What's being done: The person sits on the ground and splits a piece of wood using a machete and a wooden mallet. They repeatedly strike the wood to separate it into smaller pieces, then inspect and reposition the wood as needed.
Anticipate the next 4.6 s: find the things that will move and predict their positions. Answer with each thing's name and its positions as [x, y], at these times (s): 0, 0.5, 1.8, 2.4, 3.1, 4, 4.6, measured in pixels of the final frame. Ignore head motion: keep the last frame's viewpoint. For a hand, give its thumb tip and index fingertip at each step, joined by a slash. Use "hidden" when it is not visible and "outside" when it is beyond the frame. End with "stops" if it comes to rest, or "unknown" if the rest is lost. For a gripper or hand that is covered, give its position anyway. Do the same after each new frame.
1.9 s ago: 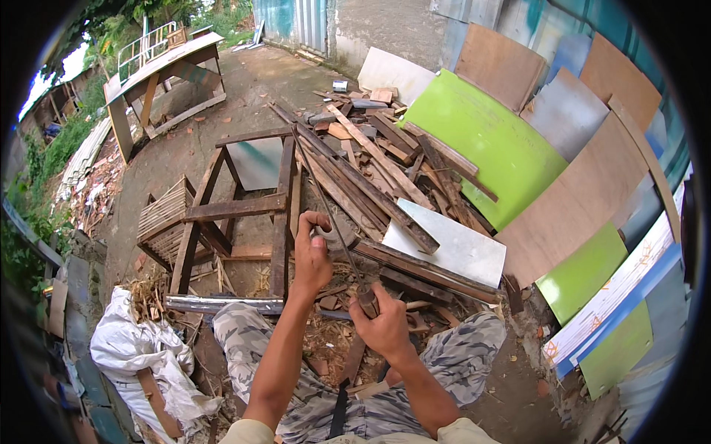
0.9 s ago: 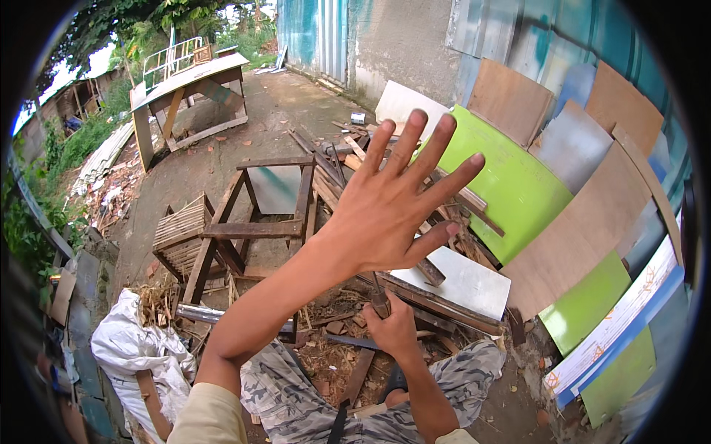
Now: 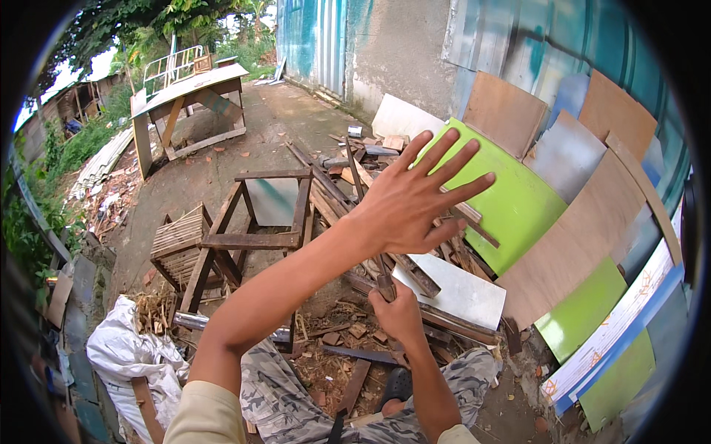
machete with wooden handle: [371, 242] [364, 253] [366, 252] [362, 235] [363, 230] [367, 157] [352, 136]
long pale wood piece with orange stripes: hidden hidden hidden hidden [340, 243] [341, 220] [336, 217]
left hand: [452, 222]/[476, 178] [429, 218]/[451, 181] [434, 220]/[458, 185] [420, 186]/[439, 148] [332, 193]/[342, 180] [323, 144]/[318, 131] [319, 126]/[310, 115]
right hand: [371, 293]/[377, 288] [359, 291]/[368, 287] [367, 283]/[377, 276] [368, 272]/[377, 265] [382, 270]/[392, 261] [415, 199]/[425, 191] [401, 183]/[411, 184]

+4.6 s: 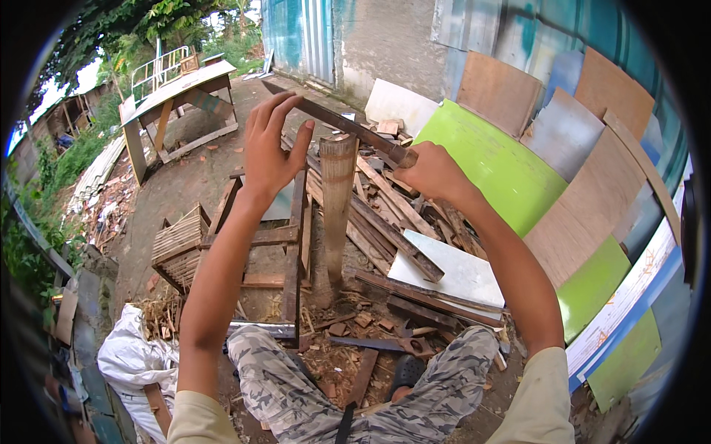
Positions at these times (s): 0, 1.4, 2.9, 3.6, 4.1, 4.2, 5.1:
machete with wooden handle: [347, 127] [353, 168] [322, 206] [331, 192] [327, 214] [325, 220] [358, 240]
long pale wood piece with orange stripes: [336, 211] [331, 211] [306, 207] [317, 200] [303, 206] [306, 206] [336, 222]
left hand: [311, 119]/[301, 108] [311, 153]/[313, 137] [293, 186]/[287, 180] [298, 189]/[292, 182] [267, 174]/[267, 164] [294, 185]/[283, 176] [312, 166]/[326, 175]
right hand: [400, 172]/[411, 172] [383, 199]/[389, 190] [358, 224]/[362, 219] [367, 203]/[365, 199] [332, 238]/[349, 238] [328, 245]/[346, 239] [360, 274]/[364, 262]

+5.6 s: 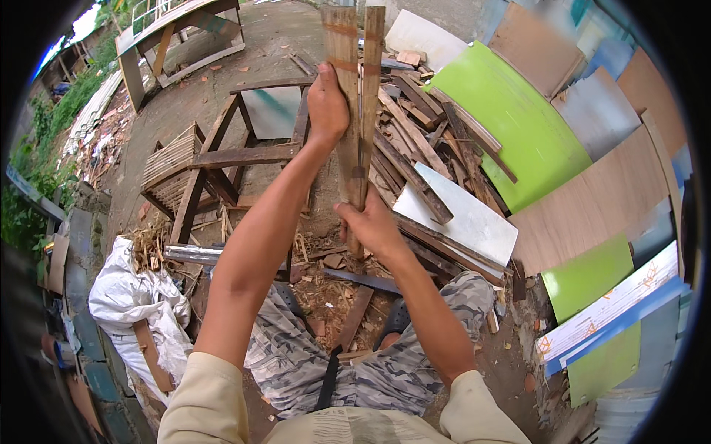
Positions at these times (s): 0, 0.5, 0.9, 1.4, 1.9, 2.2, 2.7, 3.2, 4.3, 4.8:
machete with wooden handle: [360, 166] [342, 147] [324, 127] [351, 127] [349, 131] [365, 132] [369, 158] [366, 174] [369, 179] [362, 181]
long pale wood piece with orange stripes: [353, 139] [348, 132] [334, 140] [362, 139] [361, 144] [372, 137] [384, 144] [383, 149] [378, 146] [374, 139]
thick dark wooden block: [433, 264] [433, 264] [433, 264] [423, 249] [416, 244] [499, 155] [451, 172] [422, 190] [426, 165] [421, 164]
left hand: [329, 64]/[347, 73] [346, 177]/[333, 176] [328, 170]/[323, 176] [342, 180]/[334, 185] [346, 173]/[329, 175] [351, 176]/[329, 182] [333, 186]/[327, 181] [333, 195]/[328, 191] [334, 206]/[328, 201] [328, 206]/[324, 201]
right hand: [339, 206]/[352, 192] [324, 209]/[344, 180] [414, 246]/[421, 237] [435, 282]/[447, 266] [423, 276]/[429, 273] [479, 199]/[485, 191] [467, 211]/[470, 209] [451, 221]/[456, 220] [443, 206]/[447, 211] [432, 200]/[435, 206]

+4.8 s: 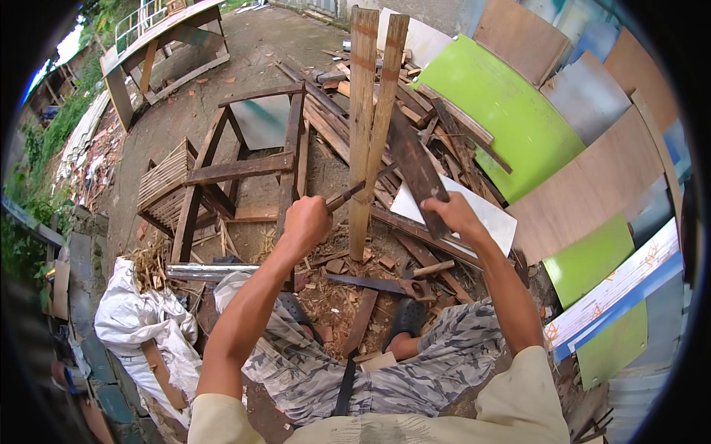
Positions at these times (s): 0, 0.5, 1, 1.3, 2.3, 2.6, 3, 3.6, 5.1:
machete with wooden handle: [358, 188] [353, 197] [353, 195] [361, 196] [357, 194] [363, 202] [381, 198] [389, 198] [376, 202]
long pale wood piece with orange stripes: [367, 144] [363, 151] [363, 143] [370, 148] [370, 153] [385, 155] [407, 157] [414, 162] [402, 154]
thick dark wooden block: [418, 172] [414, 182] [409, 178] [512, 123] [498, 114] [421, 194] [509, 173] [461, 189] [548, 133]
left hand: [326, 215]/[322, 210] [322, 223]/[318, 220] [319, 217]/[315, 215] [322, 220]/[318, 217] [322, 210]/[319, 209] [329, 216]/[326, 215] [346, 207]/[345, 207] [353, 213]/[350, 215] [343, 221]/[340, 221]
right hand: [430, 201]/[433, 206] [430, 220]/[432, 222] [421, 211]/[426, 214] [455, 178]/[453, 171] [469, 164]/[464, 162] [426, 222]/[433, 225] [486, 203]/[482, 203] [454, 227]/[454, 232] [501, 170]/[494, 165]

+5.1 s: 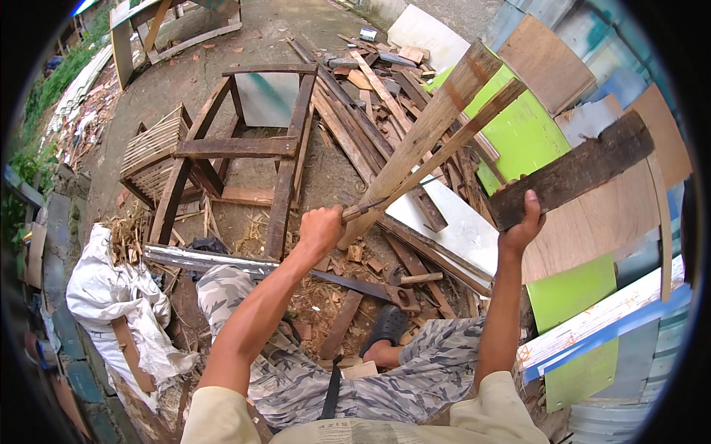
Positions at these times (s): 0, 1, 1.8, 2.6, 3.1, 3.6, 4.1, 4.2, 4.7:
machete with wooden handle: [378, 203] [378, 206] [373, 209] [379, 204] [383, 204] [372, 207] [369, 210] [368, 210] [356, 213]
thick dark wooden block: [572, 172] [552, 160] [418, 236] [534, 169] [466, 209] [396, 226] [395, 224] [394, 226] [382, 226]
right hand: [519, 198]/[511, 190] [505, 204]/[499, 193] [425, 251]/[426, 253] [496, 212]/[488, 207] [450, 248]/[446, 250] [411, 271]/[418, 269] [407, 276]/[416, 265] [400, 278]/[407, 271] [394, 273]/[401, 265]

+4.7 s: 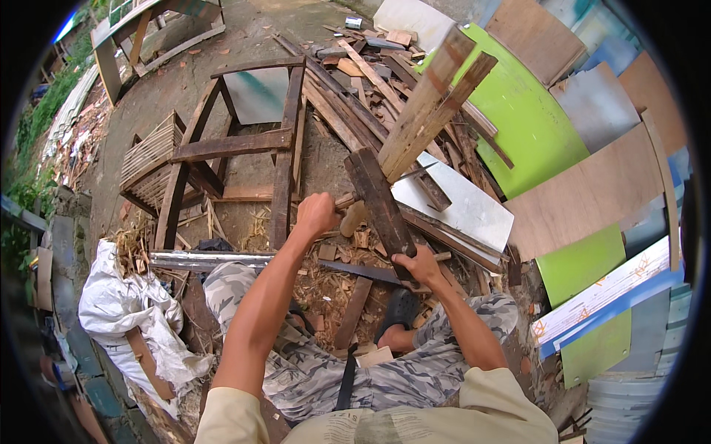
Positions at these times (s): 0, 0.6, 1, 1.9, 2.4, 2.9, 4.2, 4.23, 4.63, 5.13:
machete with wooden handle: [353, 199] [365, 189] [360, 188] [361, 185] [356, 193] [357, 194] [363, 202] [363, 202] [360, 200] [359, 195]
long pale wood piece with orange stripes: [408, 139] [389, 149] [382, 150] [385, 137] [388, 136] [390, 140] [405, 146] [408, 144] [405, 146] [398, 138]
thick dark wooden block: [381, 209] [468, 243] [451, 291] stops
short flat brown board: [352, 312] [352, 312] [352, 312] [364, 290] [396, 284] [560, 175] [414, 211] [424, 206] [504, 180] [454, 191]
right hand: [398, 255]/[404, 246] [453, 276]/[458, 277] [406, 288]/[415, 279] [360, 288]/[352, 298] [390, 298]/[388, 300] [491, 198]/[489, 175] [427, 224]/[432, 216] [419, 227]/[422, 224] [453, 204]/[460, 182] [461, 231]/[430, 226]

